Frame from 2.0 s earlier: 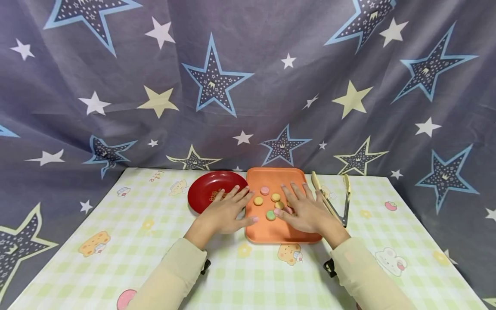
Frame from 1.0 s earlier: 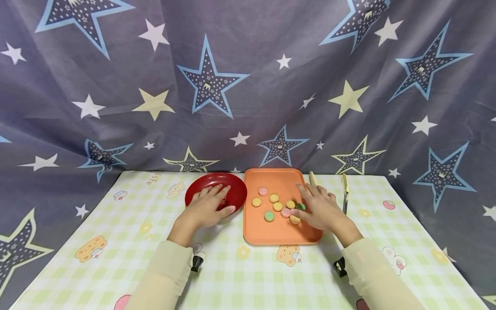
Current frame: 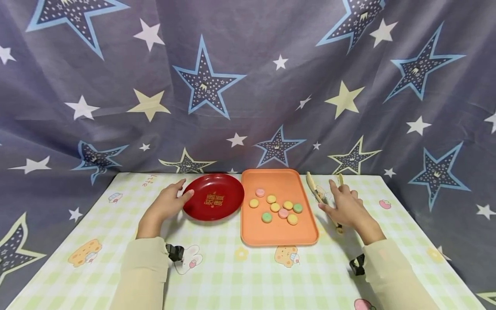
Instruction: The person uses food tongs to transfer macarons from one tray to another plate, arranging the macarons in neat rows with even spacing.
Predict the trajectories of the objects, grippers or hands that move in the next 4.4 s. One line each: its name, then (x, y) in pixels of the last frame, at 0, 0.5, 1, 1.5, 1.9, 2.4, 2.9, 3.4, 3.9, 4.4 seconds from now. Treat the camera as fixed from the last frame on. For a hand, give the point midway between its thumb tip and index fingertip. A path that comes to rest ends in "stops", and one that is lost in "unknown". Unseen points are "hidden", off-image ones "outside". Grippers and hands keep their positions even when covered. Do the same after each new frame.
yellow-tipped metal food tongs: (330, 198) (330, 198) (330, 198) (330, 198) (330, 199) (330, 198) (329, 197) (327, 188) (321, 191) (316, 200)
left hand: (185, 185) (178, 189) (179, 193) stops
right hand: (317, 190) (328, 191) (332, 192) (329, 195) (329, 197) (328, 196) (330, 195) (325, 190) (318, 191) (313, 201)

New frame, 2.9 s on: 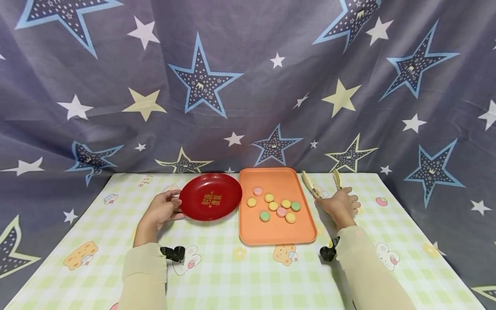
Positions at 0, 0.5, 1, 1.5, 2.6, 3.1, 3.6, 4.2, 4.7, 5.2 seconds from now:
yellow-tipped metal food tongs: (327, 195) (325, 186) (318, 190) (314, 198) (325, 211) (326, 213) (325, 213) (325, 211) (322, 201) (308, 197)
green macaron: (296, 206) (296, 206) (296, 206) (296, 206) (296, 206) (296, 206) (295, 205) (295, 205) (293, 193) (277, 189)
right hand: (327, 193) (322, 188) (316, 190) (311, 200) (325, 212) (326, 215) (326, 214) (324, 212) (322, 204) (307, 200)

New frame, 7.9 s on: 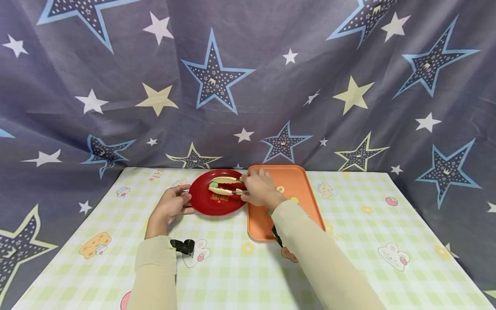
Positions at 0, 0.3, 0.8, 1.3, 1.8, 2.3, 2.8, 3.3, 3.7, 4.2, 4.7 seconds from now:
yellow-tipped metal food tongs: (238, 186) (234, 186) (235, 184) (249, 183) (269, 185) (287, 192) (310, 203) (327, 213) (333, 219) stops
right hand: (236, 189) (232, 189) (232, 186) (247, 184) (268, 186) (287, 193) (311, 203) (327, 213) (333, 218) stops

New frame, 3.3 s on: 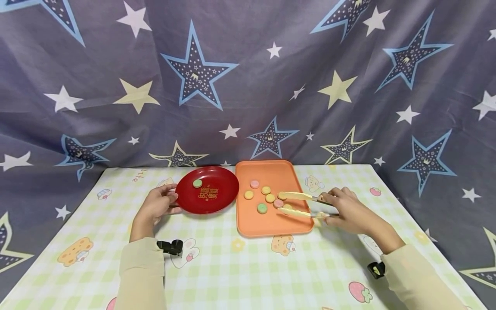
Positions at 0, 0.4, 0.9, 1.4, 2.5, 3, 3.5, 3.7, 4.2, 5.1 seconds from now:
yellow-tipped metal food tongs: (314, 207) (320, 212) (321, 213) (320, 214) (297, 198) (277, 192) (260, 186) (253, 184) (241, 183) (231, 184)
yellow macaron: (287, 208) (287, 208) (287, 208) (287, 208) (266, 193) (247, 188) (231, 183) (225, 182) (214, 183) (207, 184)
right hand: (314, 206) (320, 211) (320, 212) (319, 213) (297, 196) (274, 192) (260, 187) (254, 184) (239, 185) (230, 187)

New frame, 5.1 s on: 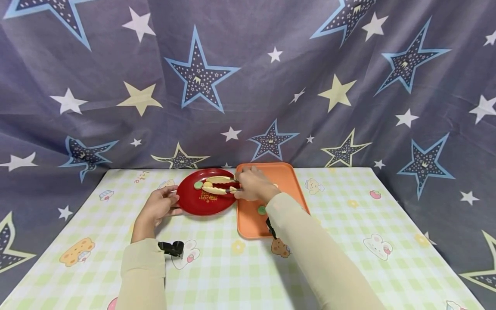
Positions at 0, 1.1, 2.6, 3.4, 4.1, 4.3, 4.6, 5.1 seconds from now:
yellow-tipped metal food tongs: (232, 185) (241, 186) (293, 212) stops
right hand: (231, 188) (241, 189) (293, 209) stops

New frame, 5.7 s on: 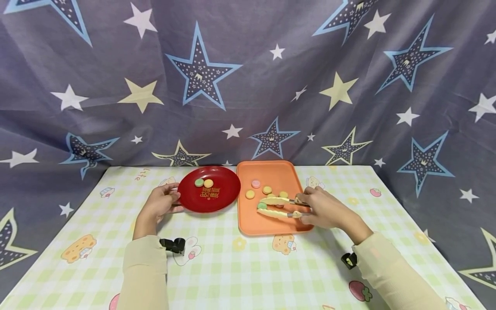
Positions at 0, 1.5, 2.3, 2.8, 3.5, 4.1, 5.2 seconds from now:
yellow-tipped metal food tongs: (292, 208) (291, 208) (268, 191) (251, 187) (244, 184) (242, 184) (255, 182)
green macaron: (262, 206) (258, 206) (236, 187) (220, 184) stops
right hand: (291, 211) (292, 210) (267, 192) (252, 190) (241, 188) (241, 186) (253, 185)

